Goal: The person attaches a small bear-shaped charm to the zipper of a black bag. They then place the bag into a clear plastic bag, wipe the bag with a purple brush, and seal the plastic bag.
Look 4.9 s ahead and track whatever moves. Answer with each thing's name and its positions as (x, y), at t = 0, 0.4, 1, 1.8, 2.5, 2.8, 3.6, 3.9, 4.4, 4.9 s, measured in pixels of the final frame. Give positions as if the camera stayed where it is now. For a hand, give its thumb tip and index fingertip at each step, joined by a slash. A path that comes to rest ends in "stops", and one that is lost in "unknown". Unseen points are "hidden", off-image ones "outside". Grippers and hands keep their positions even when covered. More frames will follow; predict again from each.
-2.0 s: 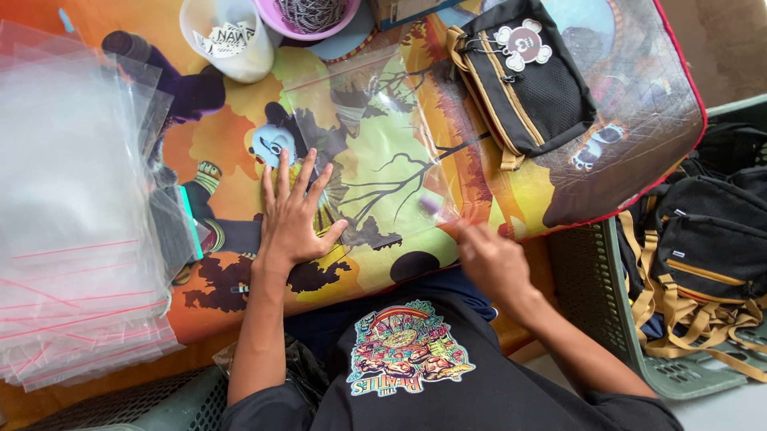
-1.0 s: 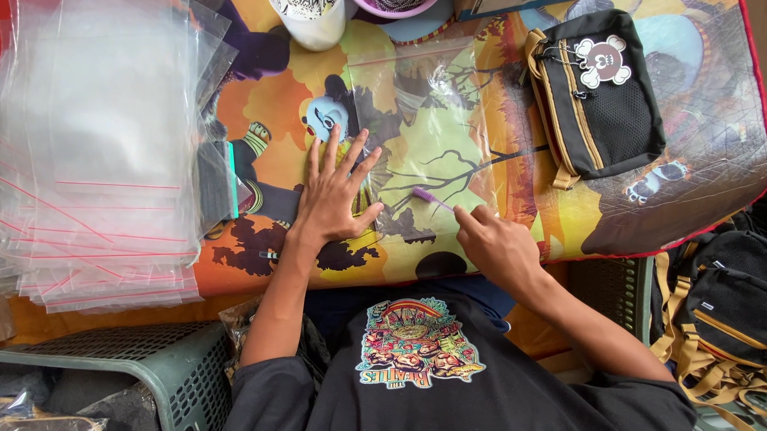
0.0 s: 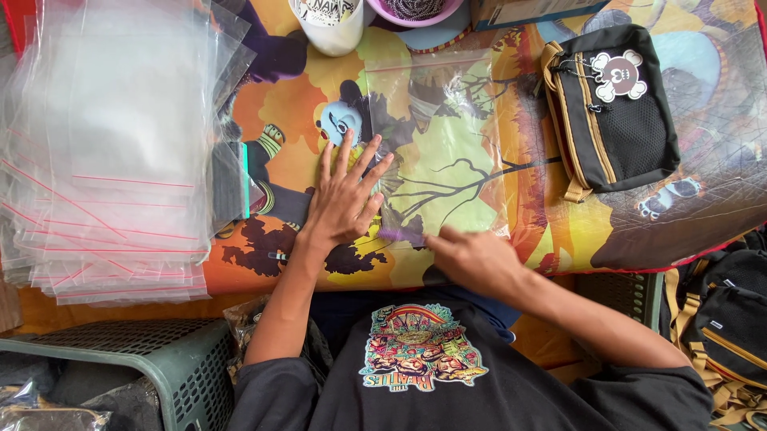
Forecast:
purple brush: (411, 238) (439, 189) (468, 193) (471, 225) (477, 214) (430, 216) (491, 84) (434, 158) (420, 137) (395, 102)
left hand: (379, 199)/(393, 156) (393, 225)/(396, 157) stops
right hand: (440, 256)/(422, 240) (466, 209)/(450, 192) (490, 218)/(478, 193) (487, 256)/(479, 235) (494, 241)/(486, 220) (452, 245)/(439, 223) (504, 113)/(502, 98) (464, 182)/(447, 165) (449, 158)/(432, 143) (424, 119)/(407, 108)

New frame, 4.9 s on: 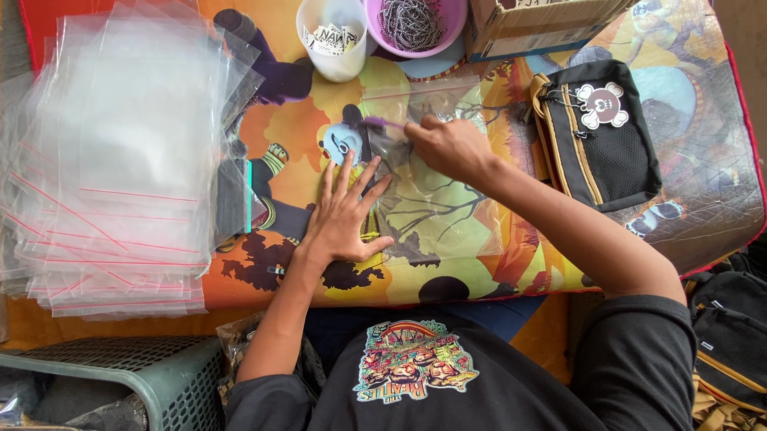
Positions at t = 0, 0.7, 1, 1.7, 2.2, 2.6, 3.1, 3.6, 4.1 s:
purple brush: (395, 126) (402, 188) (416, 263) (482, 200) (505, 235) (480, 188) (476, 116) (463, 98) (528, 55)
left hand: (392, 244)/(393, 176) (379, 213)/(377, 155) (383, 212)/(387, 166) (397, 219)/(389, 166) (398, 216)/(391, 163) (396, 219)/(389, 166) stops
right hand: (422, 142)/(406, 131) (434, 199)/(416, 192) (447, 265)/(433, 256) (506, 224)/(500, 205) (523, 266)/(520, 245) (499, 215)/(497, 192) (501, 145)/(491, 128) (488, 119)/(483, 105) (575, 52)/(574, 29)

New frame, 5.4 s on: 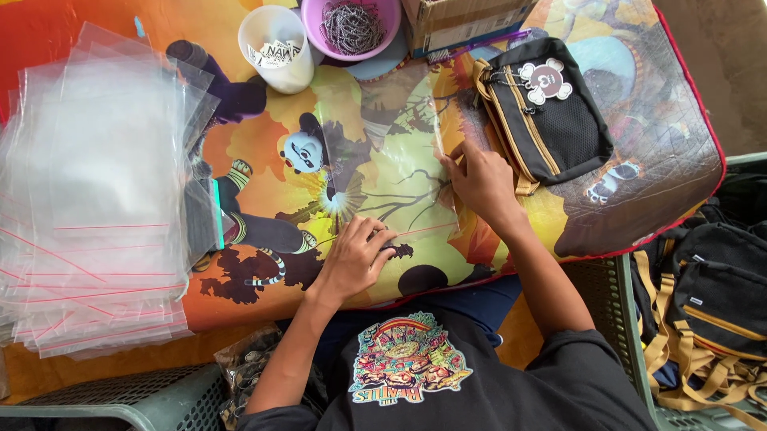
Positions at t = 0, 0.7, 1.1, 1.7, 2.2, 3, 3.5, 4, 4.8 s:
clear plastic zip bag: (386, 156) (386, 148) (390, 147) (418, 147) (368, 129) (368, 129) (368, 129) (368, 129) (383, 151)
black bag with tan zippers and charm: (545, 113) (545, 113) (545, 113) (542, 130) (535, 189) (440, 188) (412, 200) (417, 188) (433, 272)
left hand: (393, 249)/(394, 236) (404, 227)/(397, 222) (361, 238)/(359, 229) (434, 223)/(432, 210) (532, 180)/(489, 144) (412, 193)/(402, 167) (406, 199)/(393, 190) (412, 215)/(407, 194) (379, 244)/(380, 236)
right hand: (447, 163)/(454, 160) (433, 208)/(434, 202) (455, 202)/(452, 197) (522, 198)/(539, 172) (579, 205)/(595, 204) (501, 196)/(508, 178) (453, 210)/(463, 186) (413, 241)/(459, 179) (465, 300)/(458, 256)

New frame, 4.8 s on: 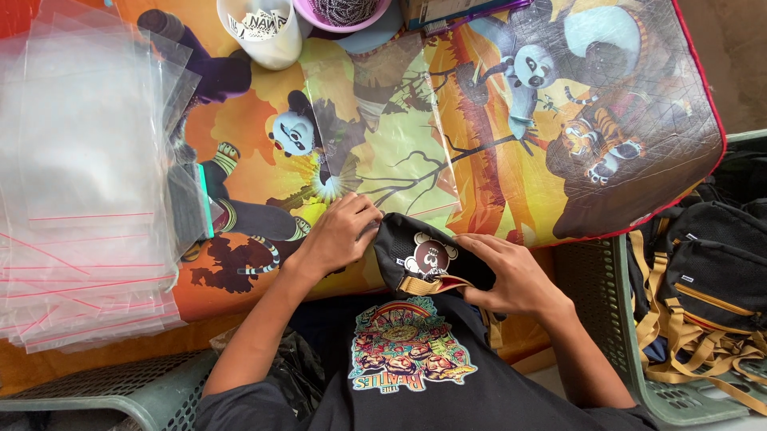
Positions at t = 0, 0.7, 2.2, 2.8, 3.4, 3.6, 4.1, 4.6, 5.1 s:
clear plastic zip bag: (381, 134) (384, 130) (352, 136) (363, 138) (364, 142) (372, 146) stops
black bag with tan zippers and charm: (431, 257) (445, 235) (398, 195) (373, 152) (372, 150) (373, 137) (373, 131) stops
left hand: (377, 230)/(378, 222) (388, 213)/(383, 218) (405, 280)/(375, 217) (374, 235)/(347, 206) (358, 241)/(345, 206) (357, 223)/(349, 222) (356, 224)/(347, 232) (375, 230)/(354, 222) (389, 203)/(376, 162)
right hand: (466, 286)/(458, 242) (470, 263)/(477, 217) (435, 259)/(437, 167) (430, 216)/(435, 181) (431, 214)/(428, 180) (430, 207)/(433, 190) (433, 195)/(442, 190) (427, 222)/(442, 187) (392, 199)/(398, 152)

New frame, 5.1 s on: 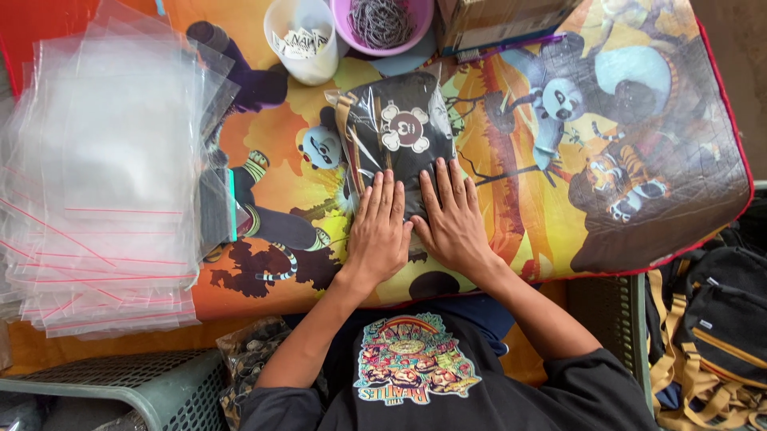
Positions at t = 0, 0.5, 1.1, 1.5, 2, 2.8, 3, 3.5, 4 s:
white NAWRI sticker: hidden hidden hidden (283, 50) (433, 90) (420, 232) (412, 211) (414, 181) (413, 173)
left hand: (411, 222)/(402, 182) (407, 222)/(401, 180) (292, 77)/(275, 43) (295, 84)/(276, 47) (389, 220)/(388, 184) (409, 243)/(412, 243) (413, 242)/(414, 239) (413, 247)/(411, 246) (399, 260)/(402, 227)
right hand: (413, 218)/(423, 173) (409, 219)/(420, 173) (305, 38)/(283, 47) (291, 53)/(294, 50) (390, 87)/(395, 93) (431, 253)/(425, 251) (410, 232)/(410, 218) (405, 237)/(405, 194) (433, 279)/(427, 266)

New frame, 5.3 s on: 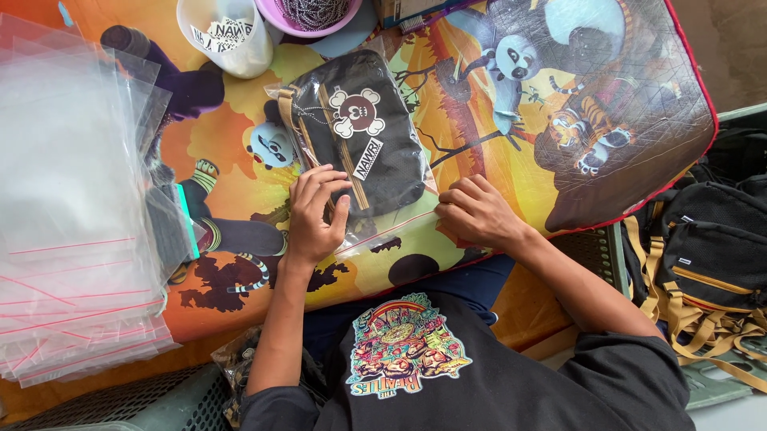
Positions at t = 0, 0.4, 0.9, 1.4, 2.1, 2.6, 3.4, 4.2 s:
right hand: (440, 208)/(438, 209) (442, 208)/(438, 207) (436, 210)/(433, 210) (429, 212)/(430, 215) (424, 214)/(425, 214) (417, 216)/(421, 218) (405, 219)/(411, 220) (398, 222)/(404, 224)

